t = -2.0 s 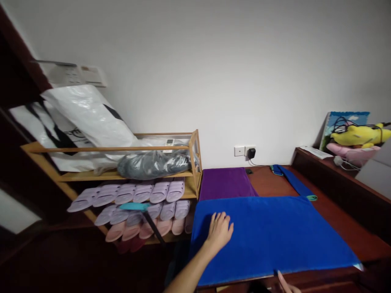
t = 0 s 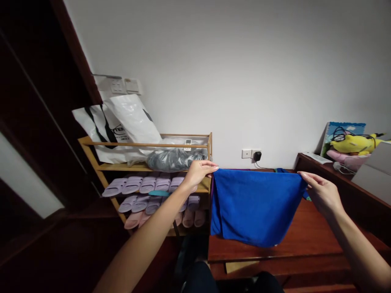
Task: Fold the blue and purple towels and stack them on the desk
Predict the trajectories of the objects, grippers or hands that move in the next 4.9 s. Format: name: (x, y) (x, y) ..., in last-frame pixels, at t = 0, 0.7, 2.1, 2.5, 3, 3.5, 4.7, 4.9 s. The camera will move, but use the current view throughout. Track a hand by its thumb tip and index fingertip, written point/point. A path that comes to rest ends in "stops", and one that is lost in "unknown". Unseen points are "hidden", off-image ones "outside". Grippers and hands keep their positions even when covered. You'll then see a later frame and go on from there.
plain blue towel: (255, 205) (254, 198) (255, 200) (253, 206) (251, 238) (244, 231) (237, 218) (238, 220)
left hand: (220, 168)/(217, 167) (218, 161)/(217, 159) (219, 166)/(217, 163) (210, 178)/(207, 178) (198, 200)/(194, 198) (213, 195)/(209, 193) (224, 196)/(221, 186) (228, 208)/(228, 198)
right hand: (300, 176)/(296, 173) (295, 172)/(293, 171) (300, 177)/(301, 172) (308, 188)/(310, 187) (320, 206)/(319, 201) (281, 196)/(282, 198) (249, 197)/(252, 190) (246, 204)/(249, 196)

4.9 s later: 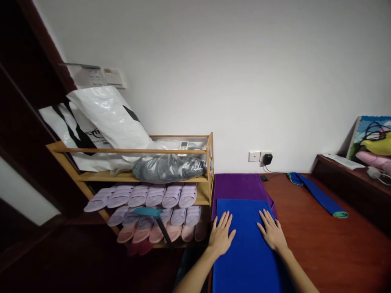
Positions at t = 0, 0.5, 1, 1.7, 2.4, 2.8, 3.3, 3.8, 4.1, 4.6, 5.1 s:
plain blue towel: (247, 246) (250, 246) (253, 252) (252, 249) (251, 251) (246, 264) (247, 250) (258, 266) (270, 290) outside (259, 248)
purple towel: (240, 187) (240, 187) (240, 187) (240, 187) (244, 196) (246, 210) (249, 215) stops
left hand: (235, 231)/(234, 215) (240, 261)/(239, 235) (240, 282)/(241, 253) (238, 288)/(240, 263) (238, 292)/(240, 264) unknown
right hand: (257, 224)/(260, 211) (267, 251)/(266, 230) (273, 267)/(271, 244) (274, 224)/(272, 216) (265, 230)/(263, 215) (273, 253)/(268, 237) (274, 235)/(274, 233) (302, 239)/(303, 241) (328, 237)/(321, 228) (347, 239)/(337, 225) (310, 202)/(306, 198)

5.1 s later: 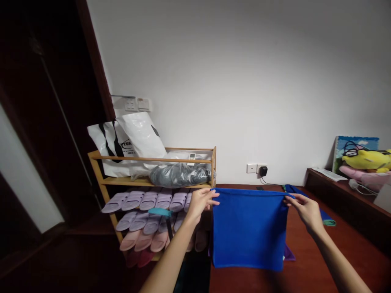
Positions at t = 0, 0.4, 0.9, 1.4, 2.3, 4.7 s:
plain blue towel: (249, 230) (243, 221) (241, 214) (243, 215) (243, 212) (239, 199)
blue towel with green trim: (323, 213) (323, 213) (323, 213) (323, 213) (323, 213) (304, 242)
left hand: (217, 190)/(214, 192) (221, 188)/(217, 185) (224, 192)/(220, 187) (238, 227)/(239, 213) (243, 257)/(243, 234) (243, 238)/(244, 222)
right hand: (286, 197)/(286, 197) (268, 193)/(269, 190) (256, 200)/(258, 194) (250, 221)/(249, 210) (255, 251)/(257, 238) (292, 254)/(289, 248)

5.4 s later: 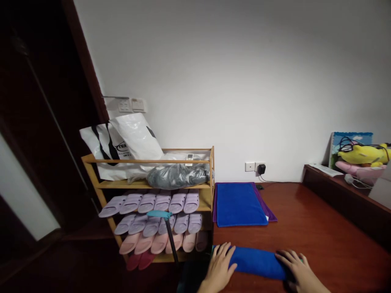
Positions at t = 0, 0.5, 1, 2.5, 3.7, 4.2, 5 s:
blue towel with green trim: (257, 263) (255, 266) (254, 250) (247, 249) (280, 257) (279, 259) (282, 262)
left hand: (234, 268)/(237, 248) (227, 244)/(235, 241) (239, 247)/(243, 231) (257, 287)/(254, 281) (246, 257)/(247, 263) (244, 277)/(245, 272) (225, 275)/(233, 259)

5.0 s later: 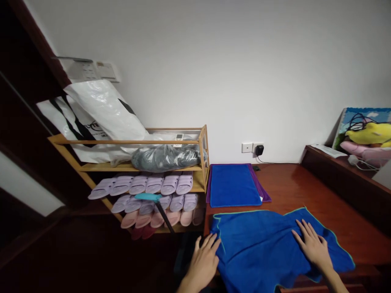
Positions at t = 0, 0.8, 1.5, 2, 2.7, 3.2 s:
blue towel with green trim: (272, 247) (269, 250) (269, 235) (265, 223) (267, 222) (269, 232)
left hand: (213, 257)/(222, 241) (209, 225)/(208, 229) (210, 193)/(211, 196) (215, 184)/(213, 187) (236, 248)/(242, 232) (208, 230)/(207, 234)
right hand: (294, 234)/(297, 221) (305, 218)/(309, 214) (314, 202)/(316, 204) (298, 192)/(304, 193) (292, 221)/(294, 208) (303, 233)/(302, 220)

